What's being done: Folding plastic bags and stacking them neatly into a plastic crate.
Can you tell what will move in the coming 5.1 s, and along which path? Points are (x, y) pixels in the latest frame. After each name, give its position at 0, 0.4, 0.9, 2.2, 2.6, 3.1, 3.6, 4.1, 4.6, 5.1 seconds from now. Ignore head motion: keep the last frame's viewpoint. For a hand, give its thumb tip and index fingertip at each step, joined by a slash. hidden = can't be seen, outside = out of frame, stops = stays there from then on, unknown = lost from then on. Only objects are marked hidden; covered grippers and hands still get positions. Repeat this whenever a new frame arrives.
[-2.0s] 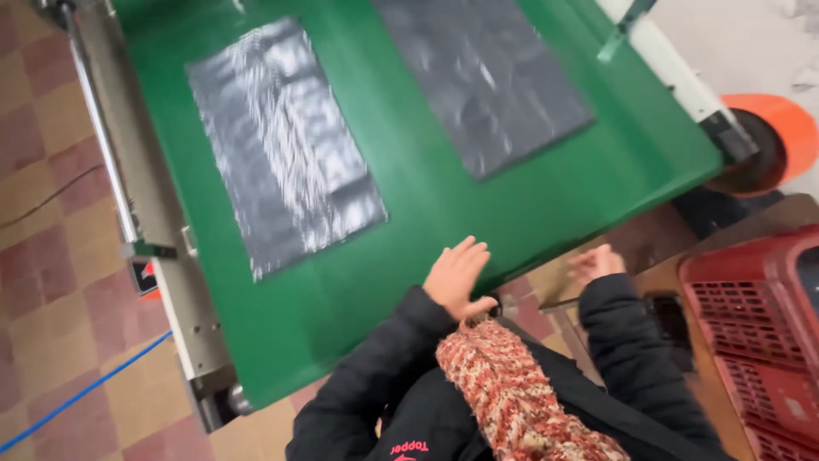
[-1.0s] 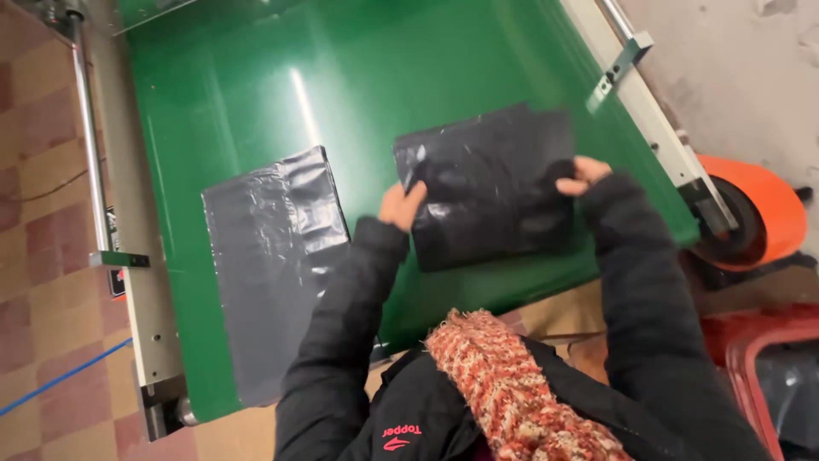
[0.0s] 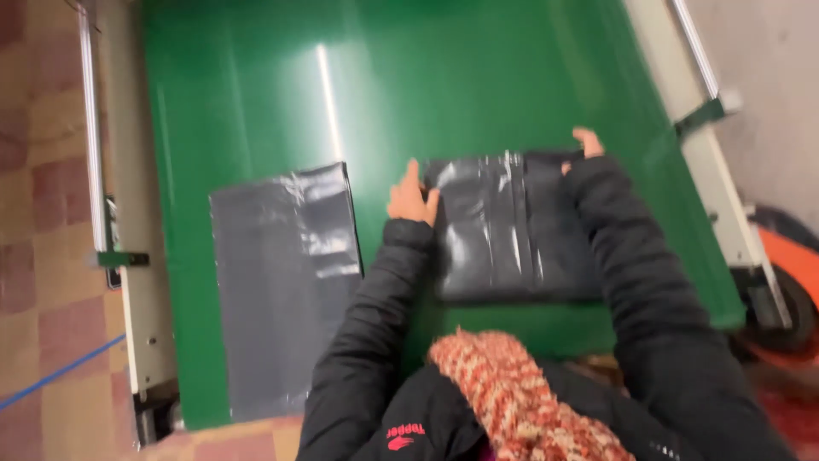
dark gray plastic bag: (512, 228) (511, 226) (513, 271) (552, 281) (547, 269) stops
dark gray plastic bag: (284, 288) (284, 288) (284, 288) (284, 288) (303, 301) (316, 280) (314, 228) (296, 241) (288, 275) (318, 275)
left hand: (435, 190)/(412, 160) (516, 236)/(516, 214) (418, 242)/(443, 233) (493, 305)/(473, 285) (310, 427)/(286, 401) (196, 349)/(245, 350) (225, 261)/(221, 262) (219, 238)/(262, 230) (214, 329)/(189, 305) (268, 350)/(267, 345)
right hand: (562, 158)/(577, 121) (540, 180)/(544, 156) (566, 291)/(562, 285) (575, 312)/(590, 297) (379, 401)/(354, 388) (364, 325)/(359, 315) (327, 177)/(344, 156) (294, 204)/(282, 193) (311, 299)/(304, 293) (281, 346)/(265, 330)

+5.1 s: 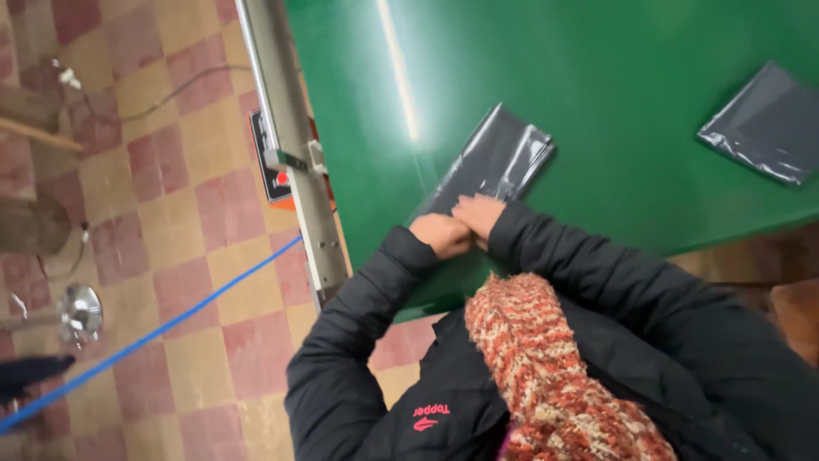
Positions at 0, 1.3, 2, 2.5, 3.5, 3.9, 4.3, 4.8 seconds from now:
dark gray plastic bag: (764, 124) (758, 120) (703, 132) outside hidden hidden hidden hidden
dark gray plastic bag: (489, 169) (801, 105) (725, 128) outside hidden hidden hidden hidden
left hand: (461, 236)/(457, 233) (774, 77)/(752, 51) (717, 109)/(703, 95) outside (724, 286)/(723, 264) (670, 278)/(683, 236) (720, 243)/(746, 222) (784, 183)/(782, 171)
right hand: (476, 231)/(462, 213) outside (779, 120)/outside outside (792, 239)/(786, 232) (775, 225)/(753, 225) (795, 259)/(783, 239) outside

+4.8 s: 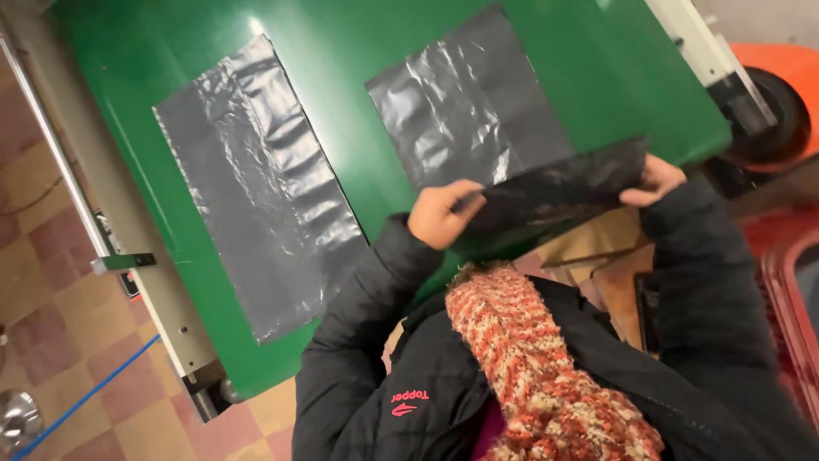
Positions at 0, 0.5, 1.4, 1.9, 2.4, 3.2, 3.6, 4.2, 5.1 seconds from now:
dark gray plastic bag: (493, 141) (486, 92) (495, 126) (510, 124) (537, 137) (524, 131) stops
dark gray plastic bag: (260, 190) (260, 190) (260, 190) (260, 190) (260, 190) (260, 235) (288, 238) (318, 190) (303, 229)
left hand: (481, 199)/(481, 187) (394, 85)/(382, 84) (397, 148)/(423, 141) (482, 212)/(480, 206) (503, 139)/(486, 142) (352, 300)/(331, 284) (315, 344)/(308, 336) (237, 179)/(229, 178) (290, 288)/(265, 273)
right hand: (627, 182)/(617, 156) (501, 41)/(508, 3) (552, 136)/(543, 131) (515, 192)/(500, 176) (561, 160)/(562, 161) (364, 288)/(340, 258) (405, 277)/(390, 271) (304, 128)/(296, 95) (361, 227)/(348, 221)

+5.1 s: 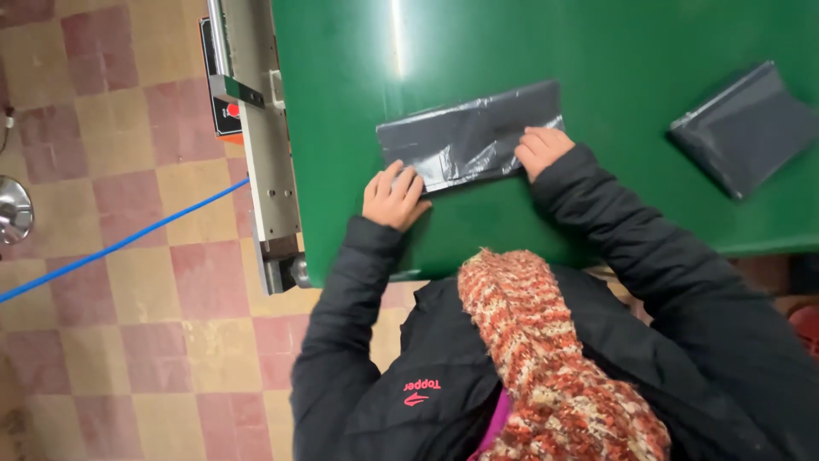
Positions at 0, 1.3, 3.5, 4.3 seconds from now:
dark gray plastic bag: (471, 137) (779, 134) hidden hidden
left hand: (422, 194)/(405, 167) (739, 103)/(716, 94) (722, 258)/(702, 248) (573, 206)/(559, 199)
right hand: (521, 160)/(513, 148) (803, 134)/outside outside (730, 200)/(746, 201)

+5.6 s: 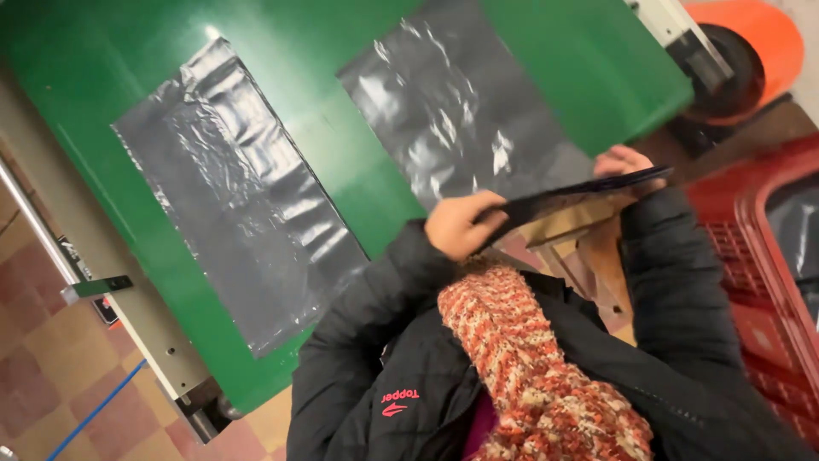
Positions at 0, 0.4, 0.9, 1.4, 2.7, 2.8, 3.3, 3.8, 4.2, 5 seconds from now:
dark gray plastic bag: (473, 128) (457, 83) (445, 81) (463, 105) (495, 108) stops
dark gray plastic bag: (241, 195) (241, 195) (241, 195) (241, 195) (268, 227) (271, 222) (291, 209) (300, 168) (290, 177) (305, 203)
left hand: (498, 213)/(499, 200) (369, 67)/(360, 67) (409, 84)/(408, 81) (391, 141)/(392, 129) (368, 279)/(317, 253) (360, 298)/(312, 269) (310, 332)/(301, 323) (193, 175)/(183, 174) (220, 173)/(211, 171) (279, 270)/(270, 262)
right hand: (613, 179)/(625, 142) (492, 27)/(495, 4) (451, 23)/(446, 5) (526, 112)/(514, 103) (402, 202)/(392, 198) (369, 218)/(358, 211) (389, 258)/(375, 251) (288, 101)/(292, 88) (277, 116)/(267, 96) (334, 223)/(311, 214)

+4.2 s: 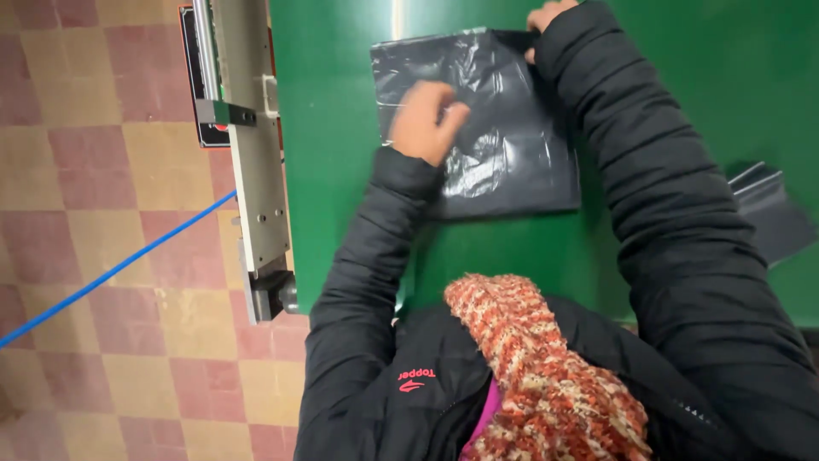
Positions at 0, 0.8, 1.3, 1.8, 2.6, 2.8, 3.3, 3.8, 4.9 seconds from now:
dark gray plastic bag: (772, 214) (772, 214) (772, 214) (772, 214) (771, 270) outside outside hidden hidden
dark gray plastic bag: (476, 124) (486, 177) (516, 190) (649, 241) (777, 260) (807, 340) outside outside hidden
left hand: (452, 101)/(437, 87) (427, 228)/(426, 217) (485, 182)/(473, 190) (628, 238)/(617, 225) (775, 253)/(769, 233) (816, 351)/outside outside (786, 414)/outside (598, 339)/(570, 339)
right hand: (527, 60)/(538, 30) (517, 226)/(505, 206) (534, 222)/(525, 206) (665, 250)/(706, 244) (796, 287)/outside outside outside outside (737, 334)/(763, 326)

